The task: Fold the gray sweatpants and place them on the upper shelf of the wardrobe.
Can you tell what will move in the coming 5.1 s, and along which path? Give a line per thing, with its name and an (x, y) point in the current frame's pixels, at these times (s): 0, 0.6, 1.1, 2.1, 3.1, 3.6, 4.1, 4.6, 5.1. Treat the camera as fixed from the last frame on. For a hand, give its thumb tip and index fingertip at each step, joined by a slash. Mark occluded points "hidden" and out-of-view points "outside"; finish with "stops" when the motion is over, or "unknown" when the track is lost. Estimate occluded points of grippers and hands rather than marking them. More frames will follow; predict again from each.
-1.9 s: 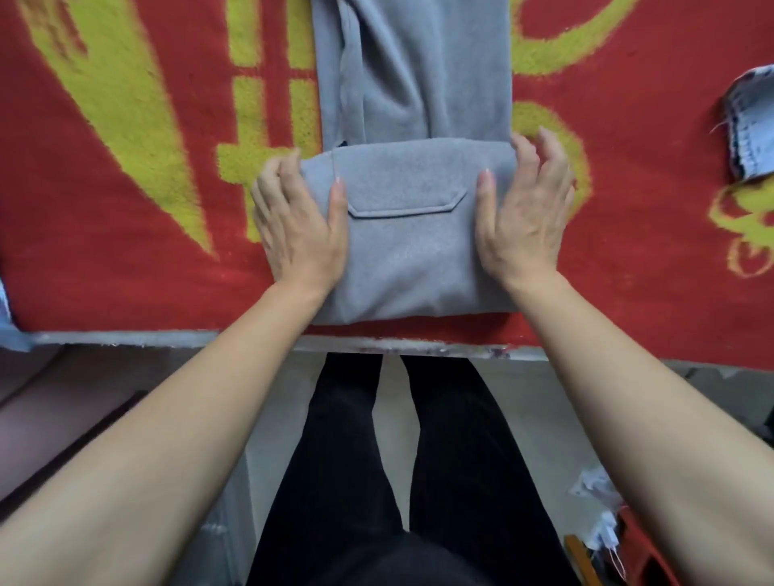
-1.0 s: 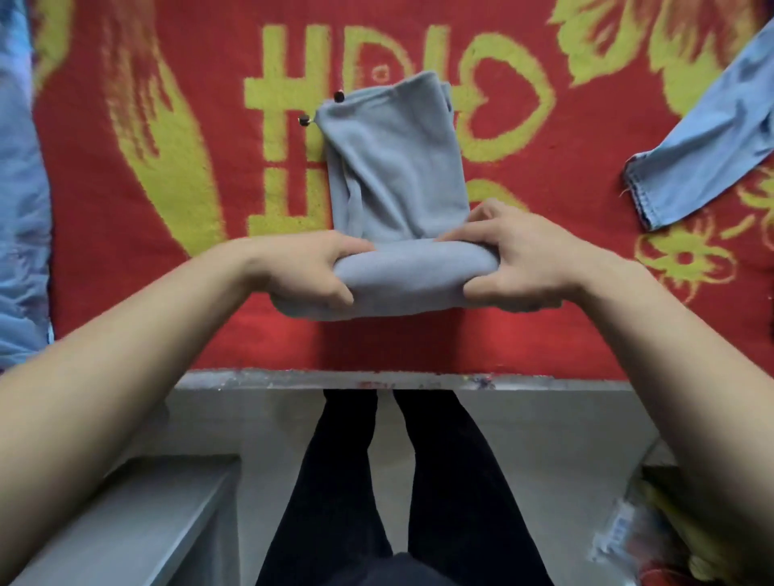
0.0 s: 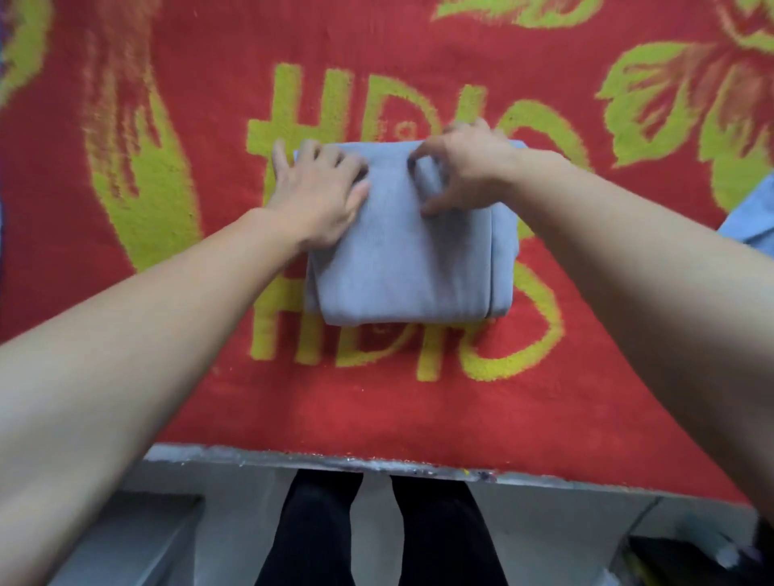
gray sweatpants: (409, 236) (407, 249) (405, 349) hidden hidden hidden hidden hidden hidden
left hand: (367, 187)/(358, 160) (370, 239)/(355, 195) (324, 438)/(341, 403) unknown
right hand: (421, 209)/(413, 146) (428, 230)/(446, 183) (467, 447)/(445, 378) unknown

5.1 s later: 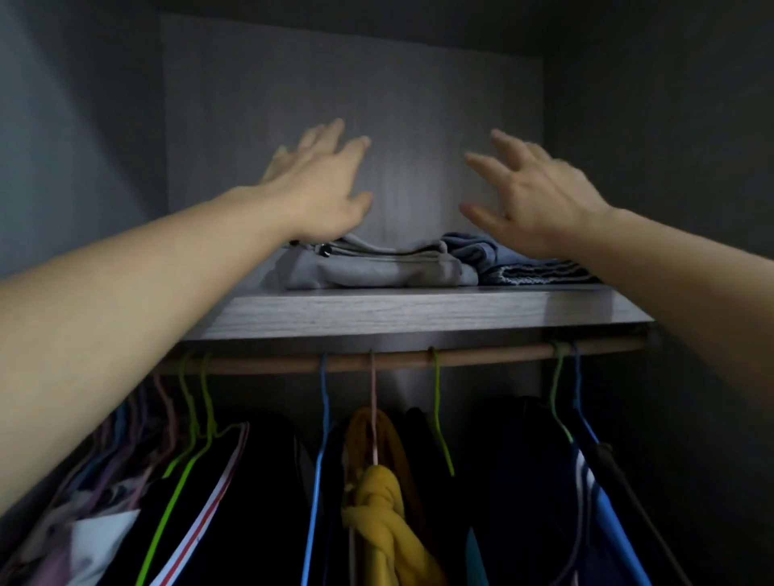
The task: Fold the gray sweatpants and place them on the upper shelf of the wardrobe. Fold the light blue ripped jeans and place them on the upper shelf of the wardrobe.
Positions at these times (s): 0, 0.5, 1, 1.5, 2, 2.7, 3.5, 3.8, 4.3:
left hand: (369, 193)/(361, 131) (581, 232)/(529, 157) unknown
right hand: (464, 201)/(470, 146) outside unknown

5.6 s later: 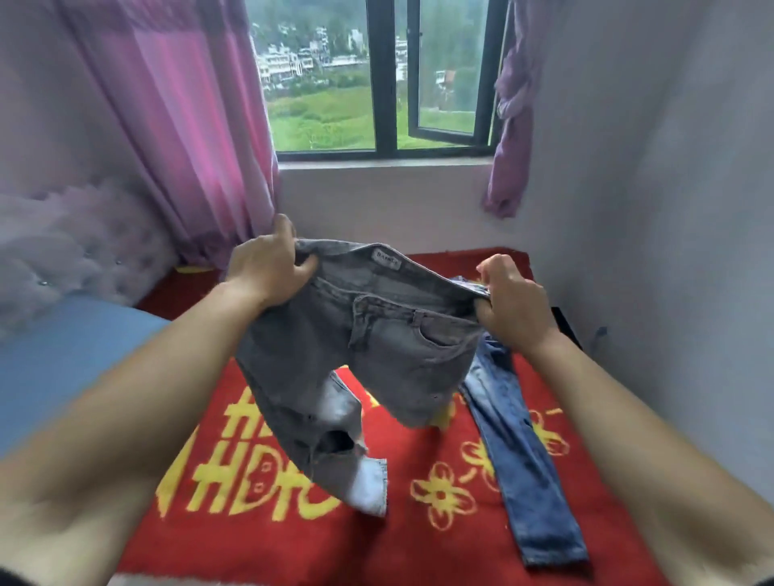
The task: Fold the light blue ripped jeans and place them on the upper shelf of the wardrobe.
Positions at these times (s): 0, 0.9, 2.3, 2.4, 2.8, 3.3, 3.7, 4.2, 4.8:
light blue ripped jeans: (357, 356) (250, 464) (281, 456) (288, 463) (318, 431) (327, 165) (324, 248) (331, 420) (336, 466)
left hand: (312, 253)/(286, 237) (125, 375)/(101, 365) (139, 394)/(137, 359) (168, 399)/(161, 385) (232, 336)/(239, 339) (189, 65)/(203, 51) (221, 235)/(230, 227) (256, 495)/(263, 497) outside/(263, 573)
right hand: (484, 300)/(484, 278) (326, 411)/(341, 400) (385, 372)/(382, 365) (392, 384)/(395, 381) (402, 325)/(395, 331) (406, 52)/(399, 34) (393, 225)/(388, 210) (393, 494)/(389, 482) outside

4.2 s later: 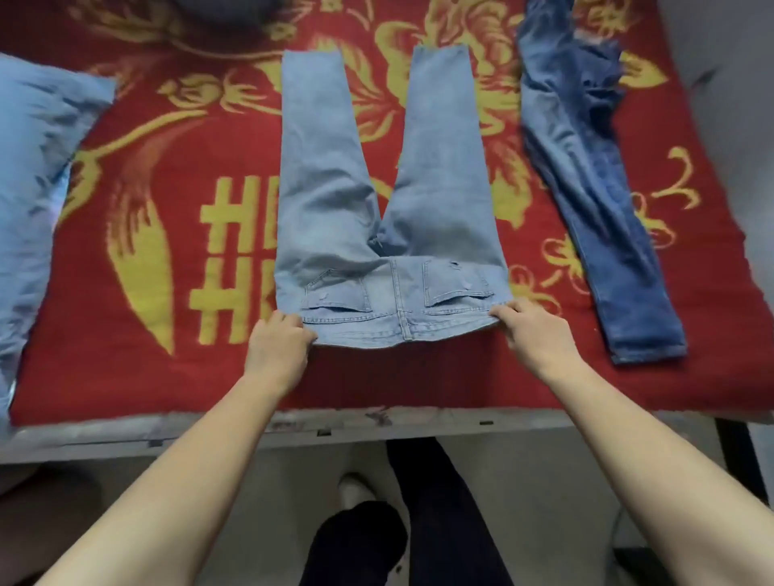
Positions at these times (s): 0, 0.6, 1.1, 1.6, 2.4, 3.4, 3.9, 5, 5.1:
light blue ripped jeans: (385, 230) (388, 278) (382, 291) (375, 297) (350, 286) (343, 275) (342, 261) (343, 224) (344, 227)
left hand: (305, 339)/(313, 338) (336, 417)/(328, 403) (427, 385)/(409, 353) (504, 373)/(477, 378) (313, 384)/(308, 396) (304, 268)/(291, 257) (299, 205)/(300, 210) (293, 173)/(266, 151) (293, 173)/(266, 151)
right hand: (503, 325)/(490, 309) (488, 410)/(481, 402) (485, 316)/(495, 316) (487, 277)/(488, 280) (297, 277)/(309, 258) (347, 221)/(344, 218) (358, 143)/(370, 142) (307, 119)/(310, 105) (307, 119)/(310, 104)

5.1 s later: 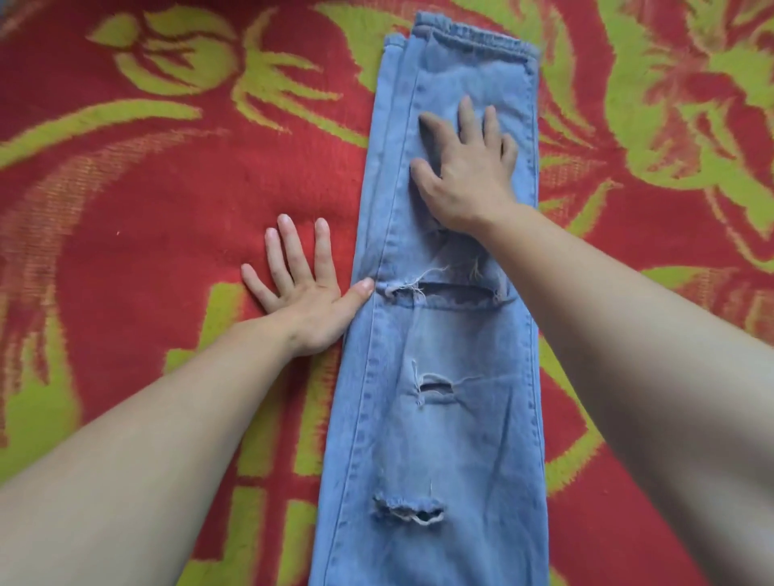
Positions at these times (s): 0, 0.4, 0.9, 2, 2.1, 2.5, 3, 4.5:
light blue ripped jeans: (438, 362) (430, 367) (430, 367) (436, 472) (438, 501) outside outside outside
left hand: (371, 279)/(319, 218) (367, 268)/(320, 218) (370, 270)/(315, 220) outside outside outside outside outside
right hand: (418, 160)/(427, 120) (409, 159)/(422, 109) (442, 390)/(471, 328) outside outside outside outside outside

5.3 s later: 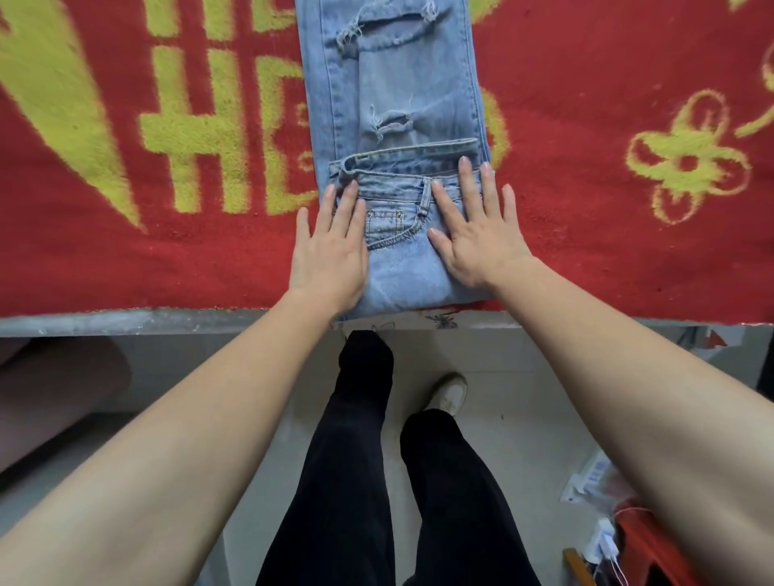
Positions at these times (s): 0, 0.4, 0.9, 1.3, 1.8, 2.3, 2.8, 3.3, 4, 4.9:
light blue ripped jeans: (402, 163) (402, 163) (413, 210) (430, 270) (396, 181) (394, 163) (389, 165) (393, 227) (399, 236) (372, 257)
left hand: (362, 239)/(356, 198) (359, 311)/(380, 247) (361, 380)/(382, 335) (352, 388)/(350, 363) (315, 183)/(304, 194) (320, 131)/(297, 121) (331, 9)/outside (347, 314)/(363, 293) (383, 219)/(371, 155) (345, 272)/(339, 270)
right hand: (432, 227)/(441, 179) (460, 316)/(457, 241) (477, 372)/(468, 318) (513, 384)/(510, 316) (445, 139)/(473, 144) (438, 99)/(472, 81) outside (458, 298)/(437, 277) (411, 212)/(402, 117) (399, 273)/(457, 268)

